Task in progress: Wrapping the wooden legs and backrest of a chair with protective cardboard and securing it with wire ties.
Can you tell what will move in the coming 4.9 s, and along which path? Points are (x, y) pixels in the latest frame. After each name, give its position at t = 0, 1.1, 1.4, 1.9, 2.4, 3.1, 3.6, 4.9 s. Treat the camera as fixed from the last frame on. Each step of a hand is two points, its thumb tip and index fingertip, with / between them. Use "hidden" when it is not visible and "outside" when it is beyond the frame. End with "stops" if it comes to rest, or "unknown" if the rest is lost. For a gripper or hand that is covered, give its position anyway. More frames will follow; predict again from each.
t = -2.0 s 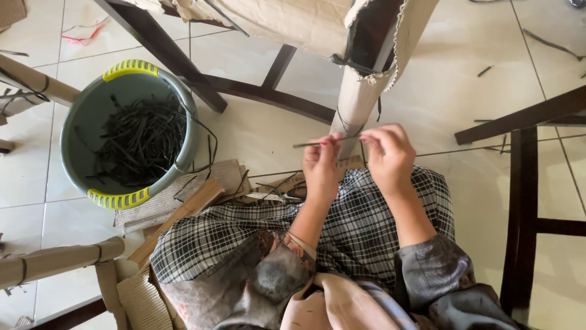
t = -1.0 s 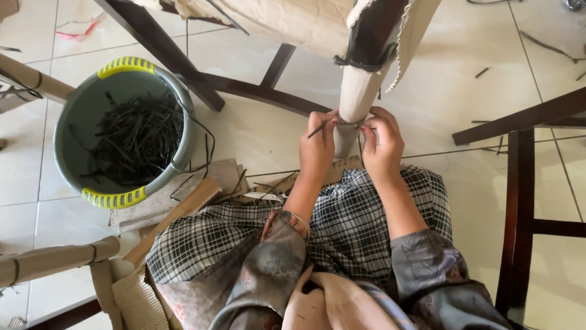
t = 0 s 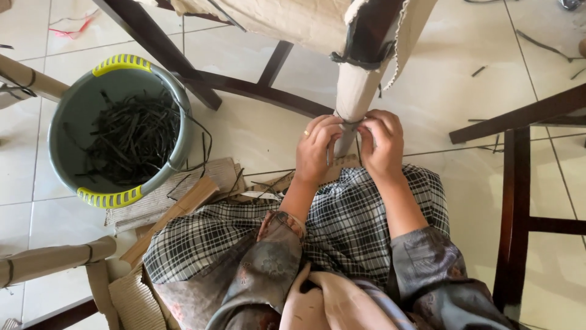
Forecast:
black wire tie: (349, 126) (344, 127) (342, 131) (340, 135) (342, 131) (346, 132) (345, 133) (341, 129)
left hand: (342, 131)/(344, 130) (331, 133)/(330, 132) (330, 133)/(329, 134) (326, 136)/(328, 139) (319, 114)/(328, 124) (338, 133)/(337, 133) (344, 136)/(347, 135) (339, 136)/(324, 113)
right hand: (359, 123)/(361, 127) (366, 123)/(366, 127) (361, 128)/(363, 129) (345, 153)/(347, 159) (354, 141)/(356, 143) (356, 138)/(358, 140) (339, 146)/(343, 146) (347, 134)/(342, 131)

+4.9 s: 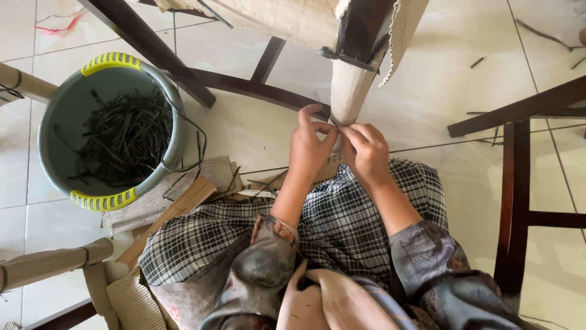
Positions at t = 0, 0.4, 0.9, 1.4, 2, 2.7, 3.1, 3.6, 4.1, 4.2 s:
left hand: (334, 132)/(318, 109) (332, 132)/(323, 106) (334, 133)/(314, 111) (334, 135)/(319, 125) (320, 124)/(308, 125) (271, 189)/(271, 177) (301, 212)/(297, 210) (304, 213)/(301, 212) (303, 209)/(299, 209) (303, 214)/(299, 208)
right hand: (342, 130)/(337, 127) (341, 133)/(338, 128) (345, 132)/(341, 131) (344, 132)/(341, 132) (350, 135)/(354, 140) (329, 171)/(329, 166) (294, 178)/(291, 173) (287, 172)/(290, 172) (294, 187)/(312, 176) (295, 186)/(306, 177)

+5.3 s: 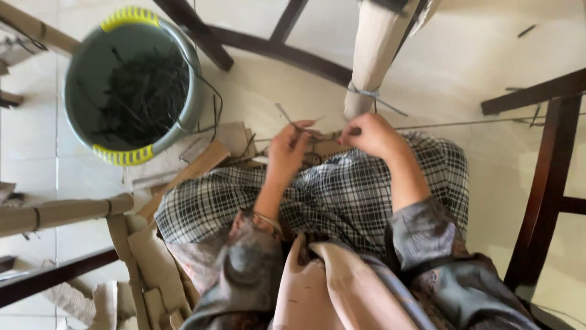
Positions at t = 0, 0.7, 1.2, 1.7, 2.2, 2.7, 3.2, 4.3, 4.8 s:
black wire tie: hidden hidden (317, 98) (351, 110) (455, 86) (453, 86) (439, 70) (352, 39) (390, 50)
short black wire tie: (291, 122) (285, 136) (282, 145) (278, 142) stops
left hand: (307, 133)/(311, 121) (305, 195)/(303, 200) (305, 179)/(287, 152) (342, 98)/(346, 99) (360, 101)/(353, 82) (358, 109)/(359, 96) (352, 110)/(351, 96) (314, 49)/(323, 50) (368, 86)/(373, 84)
right hand: (339, 141)/(342, 140) (292, 169)/(297, 164) (319, 115)/(318, 115) (367, 120)/(364, 114) (484, 99)/(489, 94) (485, 101)/(491, 98) (456, 84)/(452, 90) (420, 46)/(423, 63) (409, 71)/(403, 65)

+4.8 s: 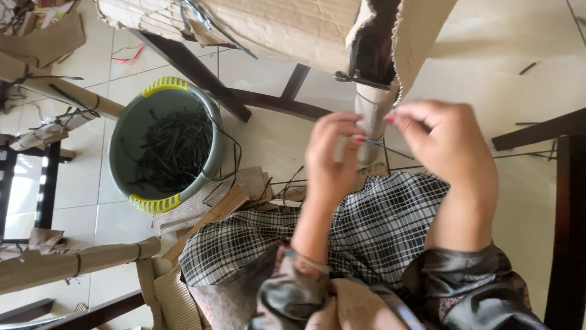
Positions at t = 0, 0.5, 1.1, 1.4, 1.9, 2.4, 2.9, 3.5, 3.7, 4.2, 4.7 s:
black wire tie: (374, 104) (380, 137) (365, 125) (377, 119) (371, 116) (369, 120) (370, 118) (366, 116) (366, 114) (374, 103) (377, 103)
left hand: (357, 134)/(361, 133) (385, 125)/(386, 127) (366, 124)/(370, 114) (368, 118)/(372, 112) (363, 115)/(354, 90) (341, 123)/(333, 111) (367, 120)/(377, 122) (348, 117)/(349, 111) (345, 102)/(344, 97) (349, 75)/(347, 74) (365, 96)/(335, 94)
right hand: (394, 119)/(388, 114) (384, 148)/(378, 150) (367, 129)/(370, 127) (378, 119)/(374, 126) (378, 121)/(369, 121) (387, 129)/(379, 131) (377, 126)/(372, 127) (381, 125)/(379, 126) (376, 124)/(378, 130) (392, 130)/(395, 141) (379, 109)/(384, 114)

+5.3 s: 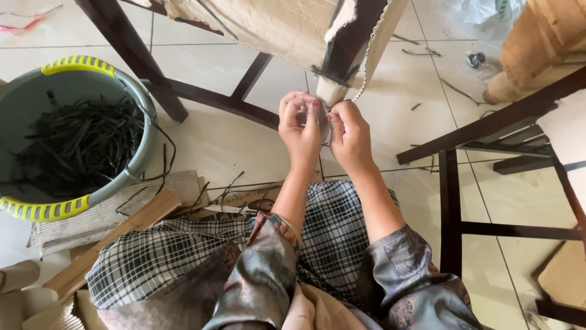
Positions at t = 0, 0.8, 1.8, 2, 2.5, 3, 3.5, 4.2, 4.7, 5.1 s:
left hand: (313, 101)/(317, 98) (328, 105)/(332, 104) (320, 108)/(314, 93) (322, 118)/(313, 85) (318, 112)/(312, 106) (319, 118)/(295, 90) (319, 120)/(293, 97) (276, 156)/(268, 135) (260, 242)/(256, 245) (262, 249)/(260, 252)
right hand: (332, 111)/(331, 118) (338, 114)/(336, 127) (325, 109)/(326, 109) (327, 110)/(327, 110) (334, 110)/(328, 111) (328, 113)/(327, 113) (323, 111)/(321, 114) (320, 150)/(325, 148) (255, 196)/(255, 195) (205, 190)/(201, 190)

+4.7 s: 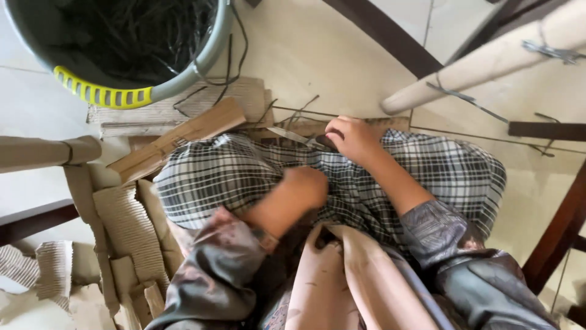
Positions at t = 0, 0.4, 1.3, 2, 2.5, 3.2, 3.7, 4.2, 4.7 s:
black wire tie: hidden (266, 107) (370, 121) (409, 150) (465, 118) (526, 124) (502, 78) (432, 95) (416, 99)
left hand: (321, 187)/(315, 188) (320, 192)/(315, 193) (359, 114)/(364, 107) (404, 159)/(395, 160) (376, 124)/(372, 128) (350, 147)/(359, 143) (364, 136)/(374, 132) (355, 123)/(363, 115) (377, 111)/(366, 94)
right hand: (328, 134)/(327, 133) (273, 114)/(268, 113) (382, 137)/(378, 132) (406, 154)/(407, 138) (460, 112)/(458, 111) (576, 150)/(570, 141) (524, 102)/(521, 99) (441, 98)/(437, 101) (417, 96)/(415, 96)

